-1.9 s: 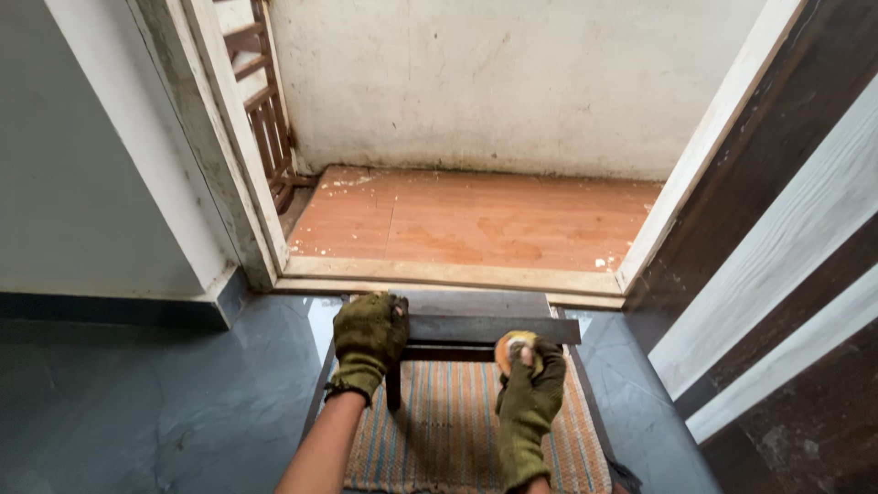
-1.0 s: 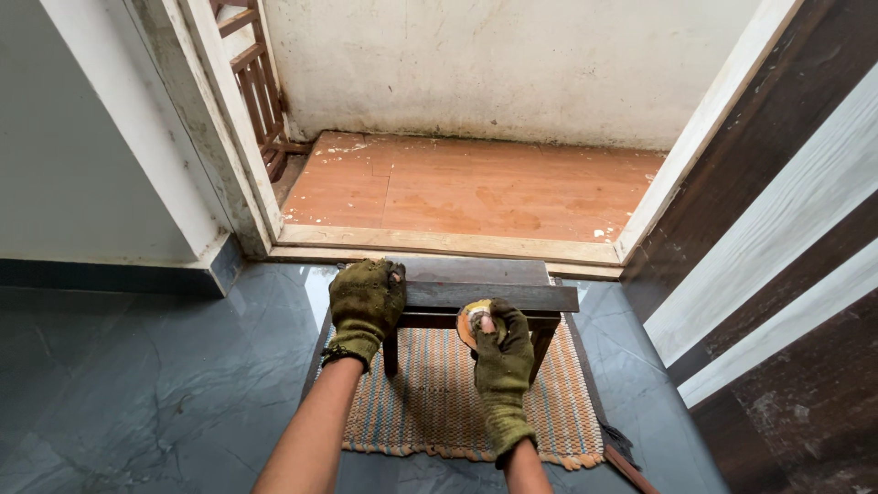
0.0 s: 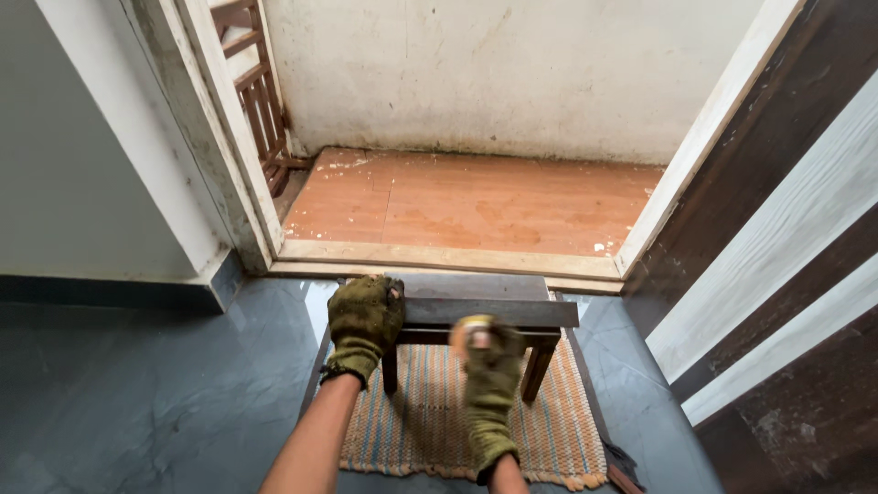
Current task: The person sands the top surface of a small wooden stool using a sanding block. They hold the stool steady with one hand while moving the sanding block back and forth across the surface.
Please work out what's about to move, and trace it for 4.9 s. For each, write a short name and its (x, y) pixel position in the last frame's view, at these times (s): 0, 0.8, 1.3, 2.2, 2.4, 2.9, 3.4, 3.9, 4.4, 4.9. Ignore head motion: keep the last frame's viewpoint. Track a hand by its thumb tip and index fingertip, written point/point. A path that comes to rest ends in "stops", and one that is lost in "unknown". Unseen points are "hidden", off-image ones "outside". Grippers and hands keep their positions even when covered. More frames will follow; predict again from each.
round orange sanding disc: (471, 338) (454, 337) (497, 333) (467, 327) (467, 331) (466, 329) (465, 326) (446, 328) (468, 339) (479, 331)
right hand: (475, 334)/(494, 324) (466, 329)/(466, 312) (505, 327)/(506, 315) (472, 328)/(475, 313) (477, 325)/(480, 308) (477, 328)/(476, 314) (476, 323)/(476, 309) (455, 322)/(458, 306) (479, 333)/(480, 314) (486, 328)/(488, 311)

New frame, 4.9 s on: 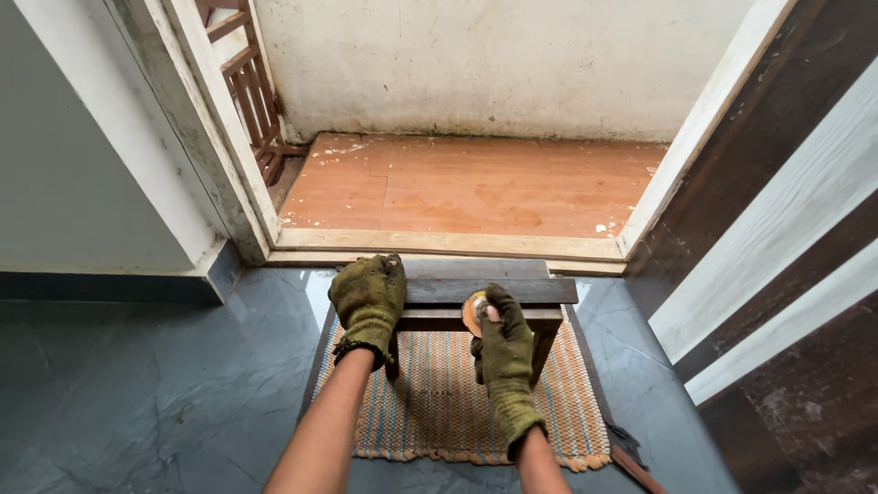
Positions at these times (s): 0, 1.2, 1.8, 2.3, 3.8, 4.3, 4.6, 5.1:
round orange sanding disc: (480, 313) (470, 320) (453, 323) (473, 319) (482, 316) (448, 323) (461, 318) (489, 315)
right hand: (487, 310)/(489, 293) (479, 313)/(476, 303) (463, 321)/(463, 308) (470, 317)/(470, 306) (492, 314)/(492, 306) (463, 318)/(462, 304) (471, 315)/(476, 298) (456, 329)/(506, 282)

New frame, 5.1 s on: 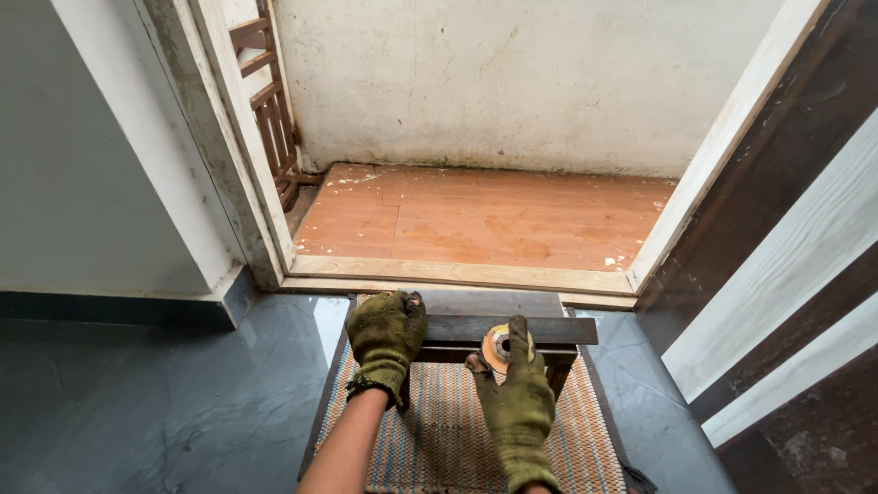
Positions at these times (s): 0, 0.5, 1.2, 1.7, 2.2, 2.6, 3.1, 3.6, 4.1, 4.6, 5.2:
round orange sanding disc: (503, 347) (509, 315) (510, 307) (515, 312) (500, 304) (512, 316) (474, 320) (512, 323) (568, 325) (529, 335) (496, 338)
left hand: (414, 295)/(404, 310) (411, 290)/(400, 307) (410, 295)/(399, 312) (418, 289)/(405, 305) (421, 295)/(406, 296) (433, 296)/(419, 298) (439, 309)/(425, 303) (462, 333)/(436, 306) (462, 335)/(434, 305) (463, 338)/(437, 306) (467, 319)/(446, 309)
right hand: (469, 360)/(521, 313) (482, 342)/(499, 289) (484, 321)/(517, 285) (489, 330)/(519, 290) (497, 313)/(504, 284) (506, 331)/(506, 304) (469, 331)/(457, 306) (514, 327)/(499, 297) (559, 330)/(543, 310) (536, 343)/(520, 312) (516, 340)/(497, 306)

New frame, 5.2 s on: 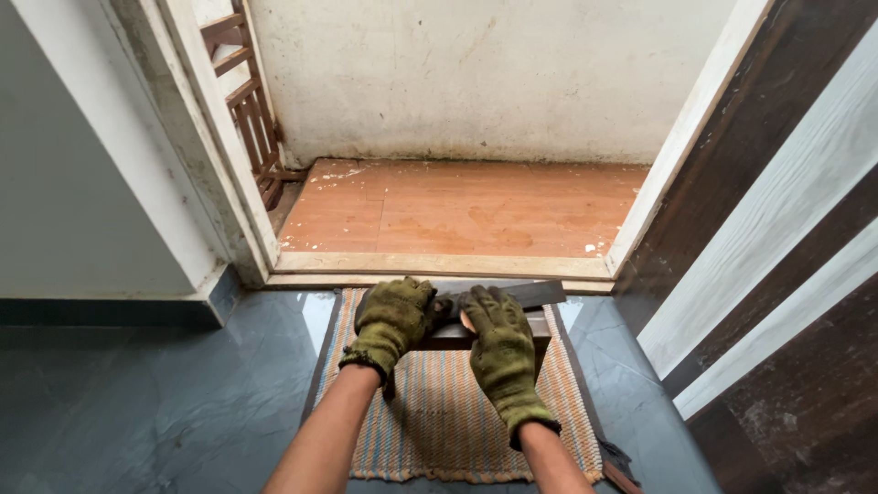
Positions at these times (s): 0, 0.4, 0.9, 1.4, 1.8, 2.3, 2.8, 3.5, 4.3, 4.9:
round orange sanding disc: (476, 318) (509, 311) (520, 306) (548, 311) (540, 312) (519, 308) (528, 311) (532, 311) (538, 307) (558, 311)
right hand: (495, 320)/(477, 288) (501, 316)/(493, 290) (534, 310)/(518, 286) (564, 314)/(543, 287) (560, 308)/(536, 292) (545, 315)/(523, 289) (551, 315)/(531, 291) (555, 317)/(533, 291) (554, 317)/(531, 293) (572, 315)/(556, 289)

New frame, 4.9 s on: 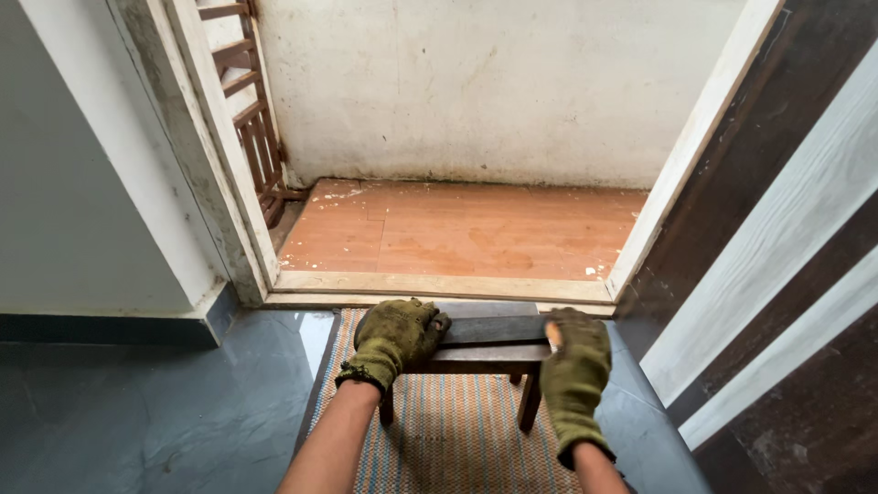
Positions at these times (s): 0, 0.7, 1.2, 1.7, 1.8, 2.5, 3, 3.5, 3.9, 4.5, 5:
round orange sanding disc: (560, 333) (493, 338) (499, 335) (527, 331) (474, 335) (556, 340) (495, 358) (502, 354) (520, 361) (535, 350) (551, 348)
left hand: (445, 315)/(430, 318) (439, 315)/(428, 319) (429, 317)/(425, 319) (428, 310)/(423, 313) (429, 310)/(421, 317) (432, 309)/(429, 304) (434, 299)/(424, 311) (434, 300)/(424, 308) (437, 305)/(426, 302) stops
right hand: (574, 338)/(558, 311) (508, 341)/(492, 318) (508, 341)/(499, 315) (524, 341)/(527, 318) (480, 347)/(482, 324) (558, 349)/(539, 321) (519, 363)/(504, 335) (522, 363)/(505, 334) (533, 373)/(519, 342) (524, 362)/(528, 336) (544, 361)/(544, 333)

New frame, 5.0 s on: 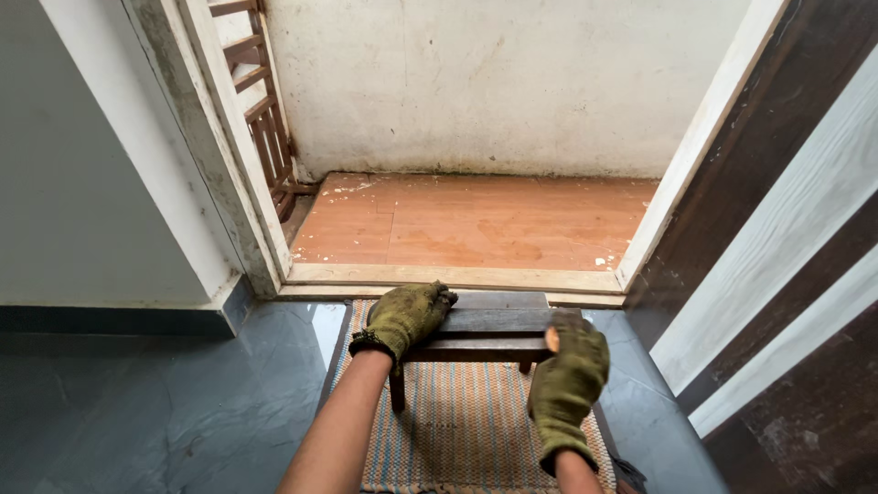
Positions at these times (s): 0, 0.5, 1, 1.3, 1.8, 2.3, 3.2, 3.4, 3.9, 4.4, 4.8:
round orange sanding disc: (558, 338) (555, 333) (538, 333) (550, 340) (575, 338) (562, 342) (516, 342) (535, 340) (560, 332) (543, 329) (464, 328)
right hand: (551, 350)/(551, 323) (549, 345)/(541, 327) (538, 345)/(521, 312) (561, 343)/(548, 313) (578, 347)/(563, 329) (575, 349)/(553, 322) (535, 349)/(540, 324) (551, 345)/(533, 320) (566, 343)/(554, 313) (553, 326)/(533, 305) (483, 332)/(460, 309)

